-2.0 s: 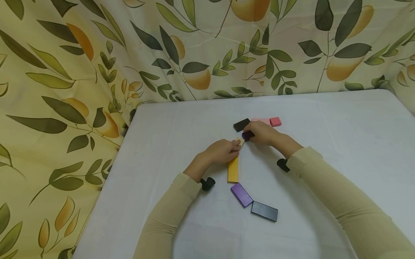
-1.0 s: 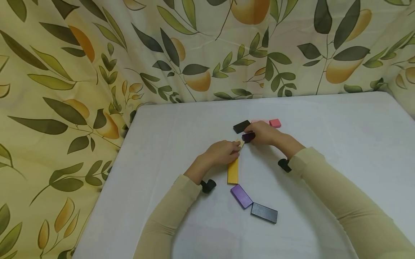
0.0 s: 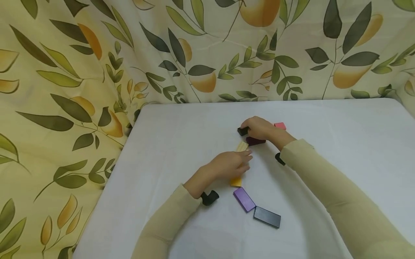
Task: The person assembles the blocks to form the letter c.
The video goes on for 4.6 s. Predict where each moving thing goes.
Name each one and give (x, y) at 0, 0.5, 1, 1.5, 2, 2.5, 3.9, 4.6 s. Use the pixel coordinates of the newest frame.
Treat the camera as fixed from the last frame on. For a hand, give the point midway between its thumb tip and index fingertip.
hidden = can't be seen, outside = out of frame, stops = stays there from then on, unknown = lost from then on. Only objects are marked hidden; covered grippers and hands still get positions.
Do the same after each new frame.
black rectangular block: (244, 131) (242, 128) (243, 124) (247, 120) (255, 118) (264, 117) (290, 121) (294, 127)
left hand: (258, 162) (271, 188) (282, 231) (281, 237) (280, 233) unknown
right hand: (253, 129) (251, 130) (252, 126) (257, 123) (264, 122) (273, 122) (297, 124) (298, 127)

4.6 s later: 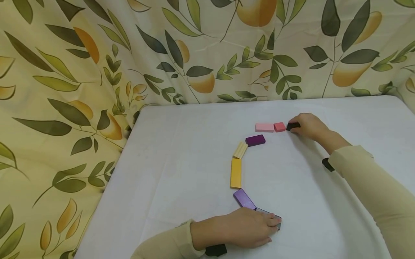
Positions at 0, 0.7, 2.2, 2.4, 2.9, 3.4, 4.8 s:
black rectangular block: (294, 127) (298, 132) (299, 151) (300, 152) (299, 157) (299, 162) (298, 183)
right hand: (298, 127) (300, 133) (301, 152) (301, 154) (301, 159) (300, 164) (299, 185)

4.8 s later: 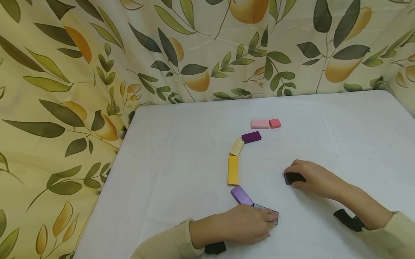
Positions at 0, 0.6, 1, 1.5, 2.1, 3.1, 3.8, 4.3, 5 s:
black rectangular block: (294, 178) (294, 187) (293, 192) (291, 200) (289, 209) (288, 213) (288, 217) stops
right hand: (295, 180) (294, 189) (293, 194) (292, 202) (290, 210) (288, 215) (289, 218) stops

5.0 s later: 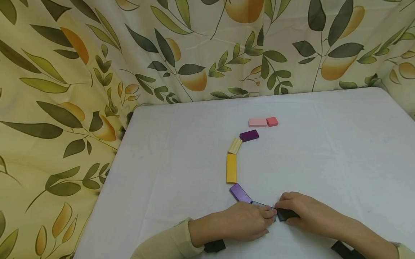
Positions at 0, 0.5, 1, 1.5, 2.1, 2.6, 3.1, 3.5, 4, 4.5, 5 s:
left hand: (277, 227) (277, 227) (277, 227) (278, 226) (278, 226) (280, 226) (279, 225) (280, 217) (274, 192) (267, 170) (259, 153)

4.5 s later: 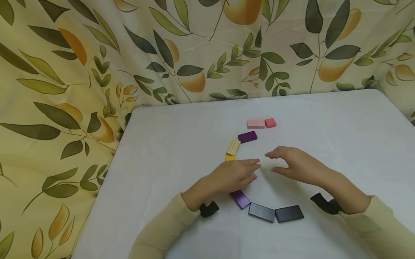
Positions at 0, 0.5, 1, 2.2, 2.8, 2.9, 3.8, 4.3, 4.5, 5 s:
light pink rectangular block: (255, 124) (255, 124) (255, 124) (251, 121) (252, 115) (253, 115) (272, 114) (280, 118) (282, 121) (283, 126)
left hand: (265, 172) (257, 154) (258, 143) stops
right hand: (276, 164) (272, 141) (269, 124) (259, 121) (260, 116) (261, 115) (281, 114) (288, 118) (291, 121) (291, 127)

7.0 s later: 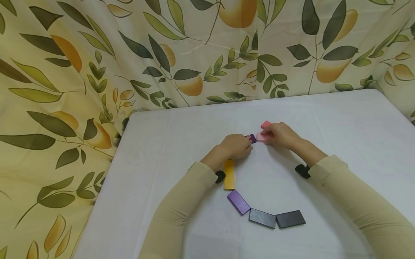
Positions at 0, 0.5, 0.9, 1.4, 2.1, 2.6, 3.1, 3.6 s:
left hand: (257, 148) (256, 149) (256, 149) (256, 148) (259, 149) (269, 165) (285, 197) unknown
right hand: (270, 138) (270, 138) (270, 138) (270, 138) (274, 131) (274, 126) (273, 128) (278, 129)

